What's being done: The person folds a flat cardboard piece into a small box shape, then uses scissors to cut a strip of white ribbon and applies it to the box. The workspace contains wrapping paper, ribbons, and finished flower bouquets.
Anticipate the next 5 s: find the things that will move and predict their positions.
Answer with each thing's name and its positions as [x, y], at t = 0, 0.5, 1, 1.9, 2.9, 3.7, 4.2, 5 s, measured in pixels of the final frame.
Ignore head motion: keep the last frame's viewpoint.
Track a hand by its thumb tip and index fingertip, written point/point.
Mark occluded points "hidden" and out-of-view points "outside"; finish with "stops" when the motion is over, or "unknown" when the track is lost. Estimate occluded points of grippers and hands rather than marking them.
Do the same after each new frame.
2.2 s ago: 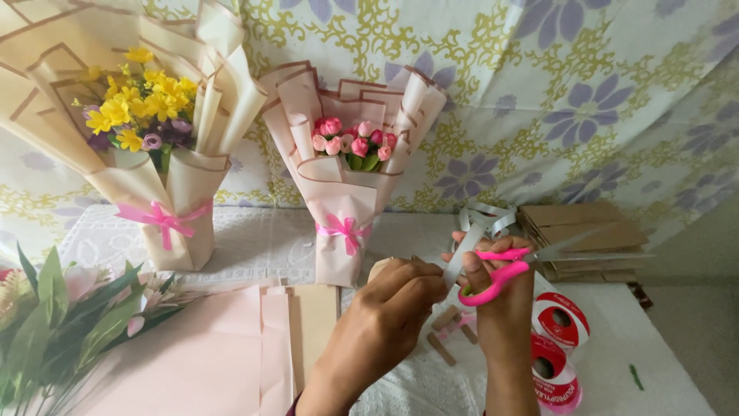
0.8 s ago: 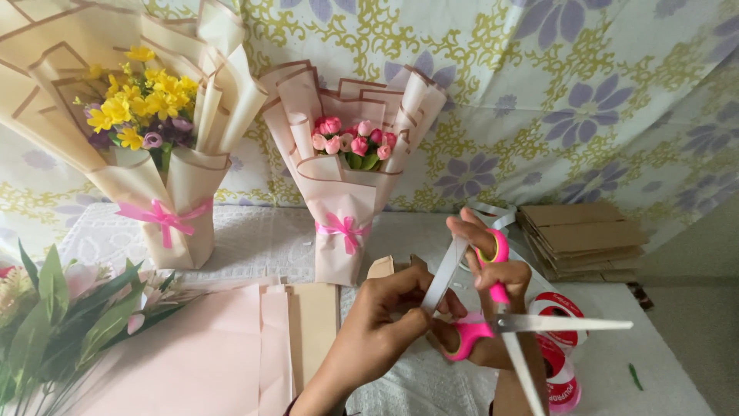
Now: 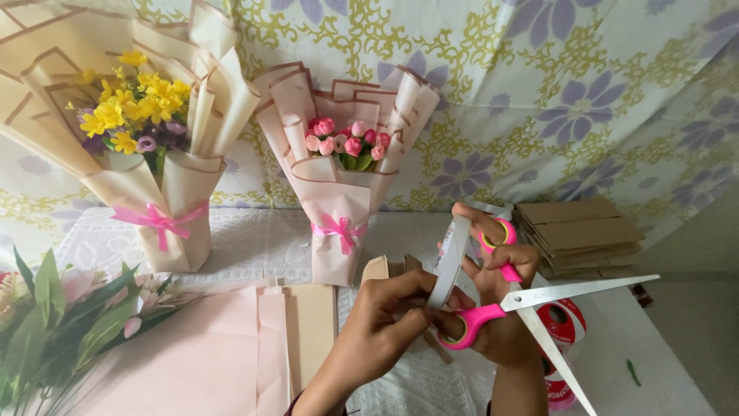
pink-handled scissors: [516, 300] [510, 306] [488, 297] [477, 302] [478, 299] [474, 301] [483, 292] [487, 281]
roll of white tape: [449, 262] [445, 261] [441, 262] [432, 267] [434, 267] [428, 270] [430, 268] [432, 265]
left hand: [427, 316]/[461, 304] [426, 314]/[461, 302] [427, 301]/[457, 294] [423, 306]/[431, 325] [421, 302]/[438, 332] [412, 306]/[435, 339] [408, 311]/[447, 314] [414, 303]/[446, 299]
right hand: [437, 313]/[490, 269] [438, 305]/[484, 272] [429, 294]/[467, 266] [444, 262]/[469, 279] [448, 263]/[471, 276] [442, 256]/[460, 279] [468, 266]/[465, 288] [423, 303]/[463, 265]

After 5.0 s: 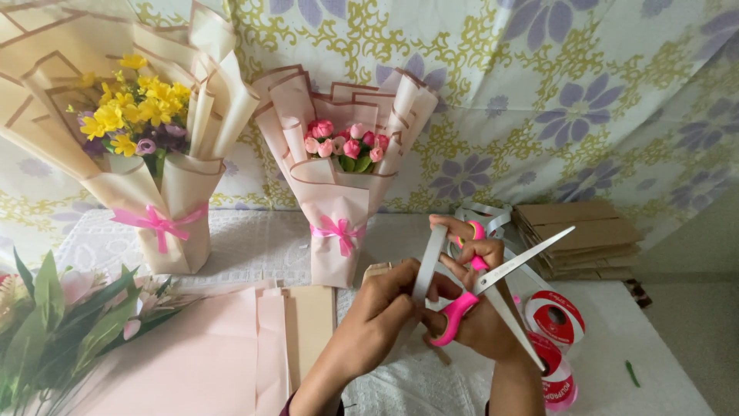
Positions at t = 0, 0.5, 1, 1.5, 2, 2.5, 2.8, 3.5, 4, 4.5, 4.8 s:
pink-handled scissors: [484, 282] [502, 278] [498, 281] [500, 293] [465, 314] [477, 298] [486, 292] [501, 274] [500, 261] [503, 288] [486, 301]
roll of white tape: [430, 266] [448, 254] [449, 249] [448, 251] [435, 261] [429, 255] [432, 252] [439, 249] [441, 255] [449, 248] [441, 254]
left hand: [412, 304]/[444, 299] [428, 295]/[430, 275] [420, 288]/[427, 277] [417, 291]/[423, 283] [429, 305]/[420, 240] [417, 294]/[416, 288] [417, 298]/[421, 288] [425, 280]/[441, 272] [413, 279]/[419, 241] [418, 294]/[435, 271] [423, 290]/[420, 295]
right hand: [421, 304]/[460, 266] [446, 285]/[478, 256] [432, 291]/[476, 257] [431, 297]/[482, 268] [470, 283]/[460, 297] [459, 261]/[448, 247] [432, 291]/[464, 281] [434, 293]/[473, 255] [440, 293]/[472, 265] [435, 298]/[477, 265] [445, 280]/[473, 274]

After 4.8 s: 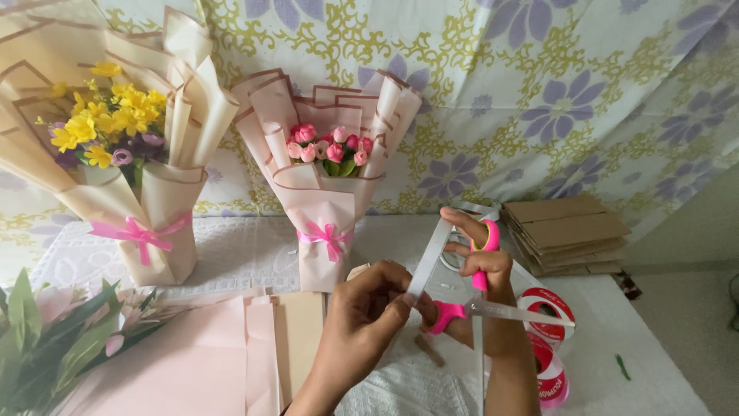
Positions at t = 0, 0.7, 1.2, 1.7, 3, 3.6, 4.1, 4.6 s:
pink-handled scissors: [476, 306] [461, 318] [474, 308] [444, 331] [460, 299] [461, 286] [452, 294] [469, 267]
roll of white tape: [428, 260] [421, 264] [424, 264] [412, 269] [408, 269] [407, 262] [403, 265] [412, 261]
small folded cardboard box: [378, 315] [377, 317] [376, 315] [378, 317] [380, 326] [378, 327] [377, 331] [370, 330]
left hand: [411, 298]/[407, 304] [405, 305]/[406, 309] [412, 303]/[404, 309] [402, 297]/[404, 314] [407, 309]/[410, 300] [396, 292]/[413, 291] [389, 299]/[397, 301] [408, 300]/[425, 268]
right hand: [433, 285]/[461, 278] [466, 293]/[455, 300] [444, 270]/[462, 281] [448, 304]/[443, 312] [404, 321]/[436, 273] [411, 283]/[442, 262] [398, 289]/[425, 273] [412, 310]/[444, 255]

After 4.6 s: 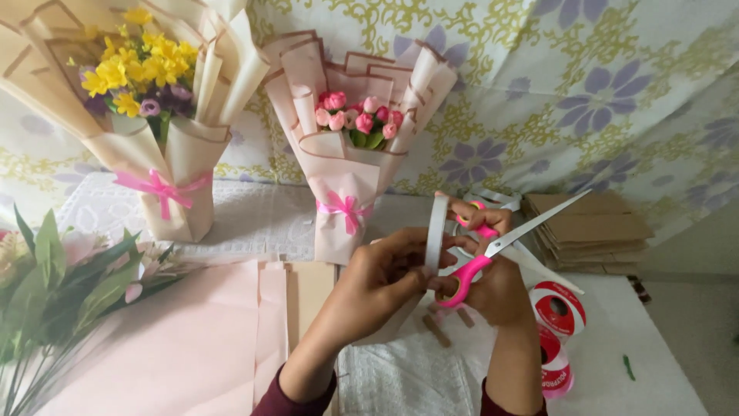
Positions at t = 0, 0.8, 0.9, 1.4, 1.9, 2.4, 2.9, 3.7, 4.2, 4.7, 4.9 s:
pink-handled scissors: [494, 247] [495, 258] [490, 265] [510, 285] [509, 258] [521, 253] [524, 257] [519, 270] [483, 287] [460, 296] [478, 304]
roll of white tape: [436, 236] [442, 239] [443, 237] [455, 239] [447, 234] [461, 217] [463, 218] [467, 218] [455, 228] [446, 238] [437, 235]
small folded cardboard box: [389, 298] [391, 298] [390, 297] [401, 288] [399, 288] [400, 287] [406, 292] [406, 293] [400, 293] stops
left hand: [431, 273]/[450, 243] [434, 280]/[433, 261] [439, 284]/[428, 270] [428, 292]/[436, 282] [433, 280]/[454, 248] [439, 261]/[436, 245] [430, 252]/[437, 243] [436, 261]/[443, 239] [422, 267]/[439, 247] [423, 275]/[434, 220] [412, 284]/[437, 248]
right hand: [431, 284]/[469, 233] [429, 293]/[470, 216] [428, 277]/[470, 214] [444, 292]/[494, 236] [446, 275]/[481, 227] [444, 267]/[489, 215] [447, 268]/[501, 229] [448, 274]/[502, 236] [442, 274]/[478, 252] [442, 265]/[465, 279] [472, 259]/[472, 271]

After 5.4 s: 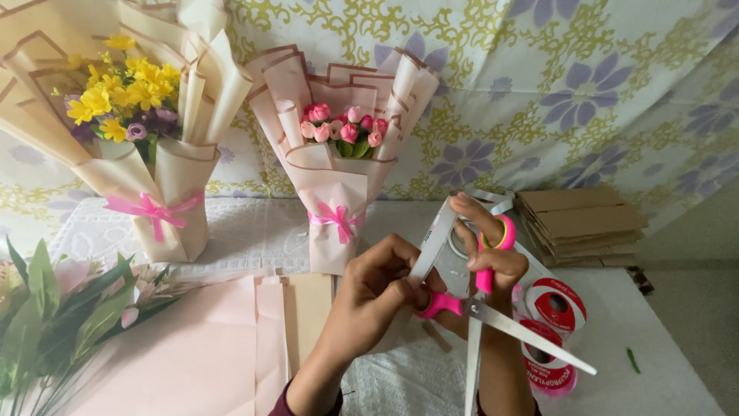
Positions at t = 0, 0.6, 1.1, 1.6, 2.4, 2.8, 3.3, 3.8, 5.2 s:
pink-handled scissors: [476, 307] [479, 302] [498, 290] [556, 254] [543, 245] [575, 268] [517, 295] [536, 287] [521, 283]
roll of white tape: [433, 240] [435, 241] [446, 242] [462, 259] [458, 260] [448, 229] [420, 218] [418, 230] [395, 218]
left hand: [420, 283]/[419, 280] [415, 277]/[421, 273] [422, 267]/[417, 221] [426, 279]/[431, 274] [422, 282]/[429, 283] [431, 269]/[436, 252] [435, 266]/[432, 250] [445, 279]/[446, 256] [421, 256]/[427, 247]
right hand: [473, 264]/[458, 223] [457, 278]/[473, 263] [431, 287]/[476, 252] [469, 276]/[499, 237] [463, 274]/[483, 233] [486, 239]/[546, 225] [446, 255]/[490, 256] [467, 252]/[507, 257] [445, 242]/[491, 251]

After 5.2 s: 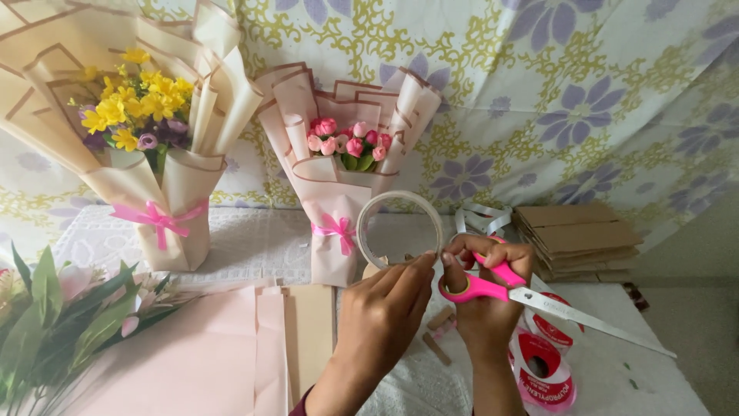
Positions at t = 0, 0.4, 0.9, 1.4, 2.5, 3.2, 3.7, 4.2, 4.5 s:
pink-handled scissors: [522, 296] [513, 293] [506, 299] [513, 293] [496, 309] [480, 319] [499, 310] [496, 301] [496, 300]
roll of white tape: [400, 231] [395, 226] [394, 224] [396, 229] [387, 262] [363, 254] [361, 264] [360, 273] hidden
left hand: [425, 269]/[430, 259] [415, 262]/[418, 254] [419, 260]/[419, 253] [419, 267]/[426, 257] [423, 291]/[417, 243] [385, 272]/[373, 216] [395, 284]/[396, 254] [399, 289]/[404, 268] [405, 297]/[399, 283]
right hand: [448, 255]/[493, 265] [439, 256]/[483, 262] [434, 253]/[483, 267] [442, 258]/[480, 266] [424, 278]/[463, 280] [407, 287]/[446, 289] [421, 284]/[462, 282] stops

